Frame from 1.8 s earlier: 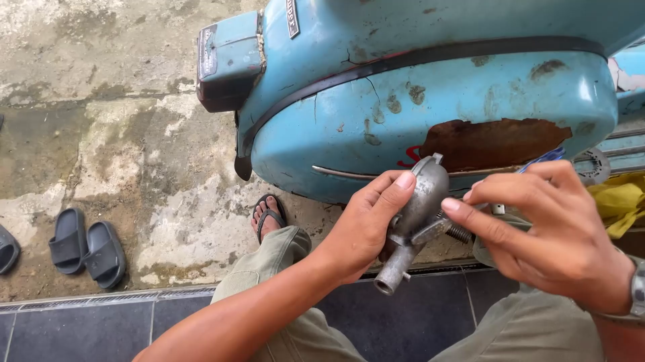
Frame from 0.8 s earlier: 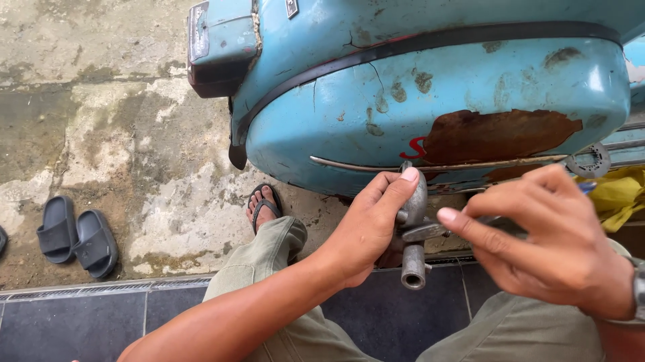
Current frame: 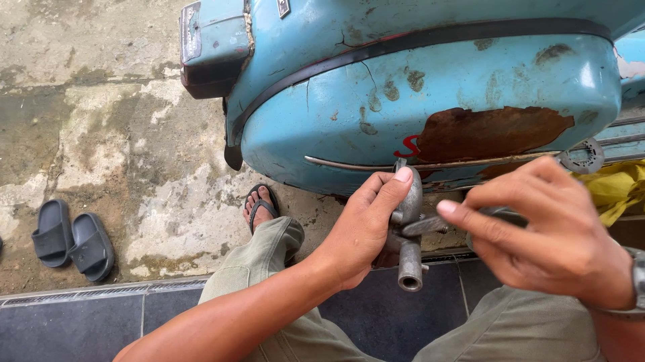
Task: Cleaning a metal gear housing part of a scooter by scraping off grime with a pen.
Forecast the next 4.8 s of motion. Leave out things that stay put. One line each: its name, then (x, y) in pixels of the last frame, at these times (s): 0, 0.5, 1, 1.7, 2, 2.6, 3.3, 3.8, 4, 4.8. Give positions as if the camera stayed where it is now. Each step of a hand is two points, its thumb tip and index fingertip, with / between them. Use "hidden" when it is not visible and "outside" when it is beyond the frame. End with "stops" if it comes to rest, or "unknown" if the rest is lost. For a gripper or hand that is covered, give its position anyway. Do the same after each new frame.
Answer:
round gray metal gear housing: (406, 213) (406, 214) (407, 214) (407, 216) (410, 218) (416, 221) (420, 231) (421, 235) (422, 233) (423, 224)
blue-handled pen-like toothbrush: (491, 207) (497, 197) (490, 207) (506, 182) (509, 183) (498, 186) (498, 193) (501, 185) (515, 169) (517, 164)
left hand: (407, 168)/(411, 193) (408, 170)/(410, 196) (404, 171)/(407, 199) (404, 175)/(417, 198) (408, 183)/(416, 205) (408, 185)/(419, 201) (416, 189)/(422, 209) (422, 186)/(409, 217) (422, 185)/(422, 216) (417, 179)/(413, 207)
right hand: (475, 217)/(443, 208) (478, 205)/(449, 194) (467, 216)/(439, 204) (489, 186)/(462, 179) (488, 189)/(464, 182) (488, 198)/(461, 184) (494, 215)/(446, 198) (487, 210)/(444, 193) (518, 187)/(455, 179) (516, 171)/(464, 167)

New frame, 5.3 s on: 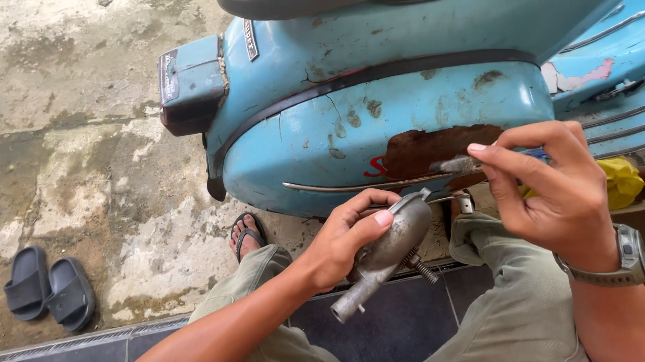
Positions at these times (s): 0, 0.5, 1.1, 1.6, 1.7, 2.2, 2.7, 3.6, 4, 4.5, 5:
blue-handled pen-like toothbrush: (497, 159) (488, 178) (507, 179) (506, 177) (505, 178) (502, 176) (463, 204) (455, 208) (459, 205) (457, 202) (451, 201)
left hand: (386, 215)/(403, 208) (378, 211)/(408, 202) (398, 227)/(404, 205) (404, 235)/(406, 212) (405, 234)/(405, 211) (406, 236)/(400, 213) (409, 247)/(407, 189) stops
right hand: (486, 159)/(475, 148) (479, 181)/(463, 170) (475, 191)/(461, 177) (472, 184)/(459, 178) (470, 187)/(452, 178) (466, 187)/(448, 175) (448, 205)/(444, 197) (437, 207)/(444, 204) (443, 207)/(451, 201) (442, 202)/(450, 197) (442, 199)/(452, 194)

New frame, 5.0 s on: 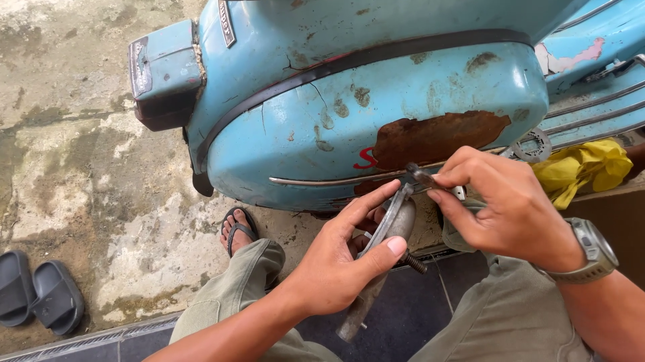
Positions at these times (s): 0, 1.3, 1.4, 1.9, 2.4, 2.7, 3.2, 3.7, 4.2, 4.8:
blue-handled pen-like toothbrush: (443, 193) (431, 200) (435, 212) (434, 206) (432, 207) (433, 210) (434, 206) (426, 211) (451, 200) (458, 193)
left hand: (398, 242)/(399, 185) (394, 240)/(398, 183) (395, 239)/(398, 184) (396, 239)/(396, 183) (395, 237)/(397, 183) (397, 241)/(396, 183) (396, 239)/(393, 183) (396, 240)/(393, 182) (391, 235)/(392, 181) (374, 225)/(392, 186)
right hand: (434, 191)/(445, 186) (428, 202)/(437, 192) (432, 214)/(444, 204) (432, 207)/(443, 198) (429, 206)/(438, 198) (432, 208)/(443, 201) (430, 205)/(441, 196) (423, 214)/(431, 204) (436, 204)/(439, 192) (436, 196)/(435, 190)

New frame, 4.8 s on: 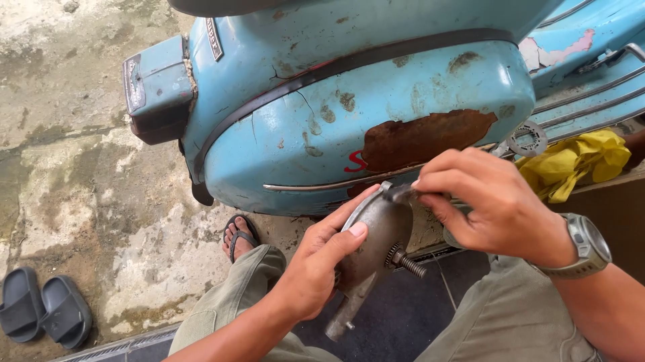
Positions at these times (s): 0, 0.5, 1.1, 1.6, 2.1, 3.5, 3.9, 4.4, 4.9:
round gray metal gear housing: (375, 240) (376, 238) (377, 239) (375, 234) (375, 235) (365, 227) (364, 226) (362, 223) (370, 227)
blue-handled pen-like toothbrush: (443, 191) (450, 181) (456, 180) (460, 179) (453, 183) (457, 181) (458, 188) stops
left hand: (361, 226)/(380, 187) (351, 220)/(376, 187) (373, 234)/(383, 201) (370, 233)/(381, 201) (375, 239)/(379, 191) (367, 244)/(368, 189) (375, 253)/(376, 196) (373, 250)/(372, 191) (380, 253)/(380, 195)
right hand: (423, 195)/(420, 189) (434, 184)/(432, 175) (441, 186)/(438, 177) (443, 179)/(440, 175) (435, 187)/(433, 179) (441, 186)/(441, 181) (437, 193)/(438, 187) (443, 192)/(447, 187) (433, 197)/(431, 189)

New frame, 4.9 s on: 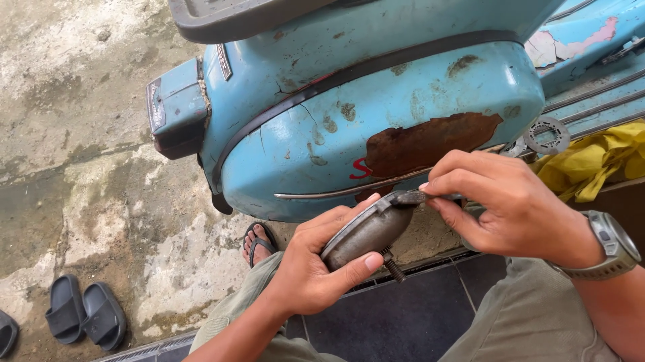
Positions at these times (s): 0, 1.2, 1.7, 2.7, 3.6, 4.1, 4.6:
round gray metal gear housing: (369, 232) (362, 230) (360, 230) (354, 221) (351, 216) (346, 213) (343, 207)
blue-handled pen-like toothbrush: (453, 194) (439, 190) (449, 162) (452, 160) (440, 157) (431, 165) (414, 188)
left hand: (379, 257)/(379, 200) (368, 238)/(371, 186) (351, 224)/(366, 184) (308, 190)/(352, 188) (296, 186)/(342, 186) (289, 182)/(335, 181) (281, 181)/(327, 176)
right hand: (432, 201)/(429, 192) (424, 202)/(413, 204) (428, 171)/(424, 166) (433, 170)/(423, 160) (428, 169)/(412, 164) (425, 189)/(405, 189) (420, 218)/(390, 217)

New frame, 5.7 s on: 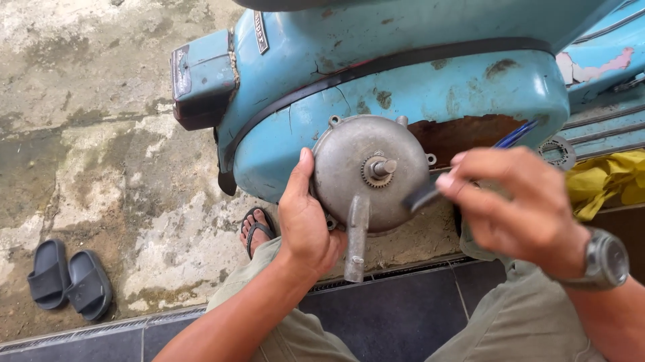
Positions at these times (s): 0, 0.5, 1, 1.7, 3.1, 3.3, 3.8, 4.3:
round gray metal gear housing: (370, 175) (365, 172) (362, 169) (363, 167) (360, 160) (362, 161) (368, 165) (371, 168)
blue-handled pen-like toothbrush: (471, 164) (480, 156) (457, 175) (471, 169) (488, 163) (472, 177) (472, 175) (483, 166)
left hand: (303, 152)/(342, 145) (300, 151)/(336, 140) (294, 151)/(333, 139) (292, 151)/(333, 137) (286, 150)/(328, 133) (290, 148)/(335, 133) (296, 149)/(340, 137) (301, 151)/(346, 137)
right hand: (466, 183)/(444, 182) (466, 173)/(447, 174) (451, 208)/(427, 203) (450, 199)/(430, 197) (452, 186)/(443, 184) (448, 208)/(431, 198) (447, 200)/(437, 196) (459, 191)/(444, 188)

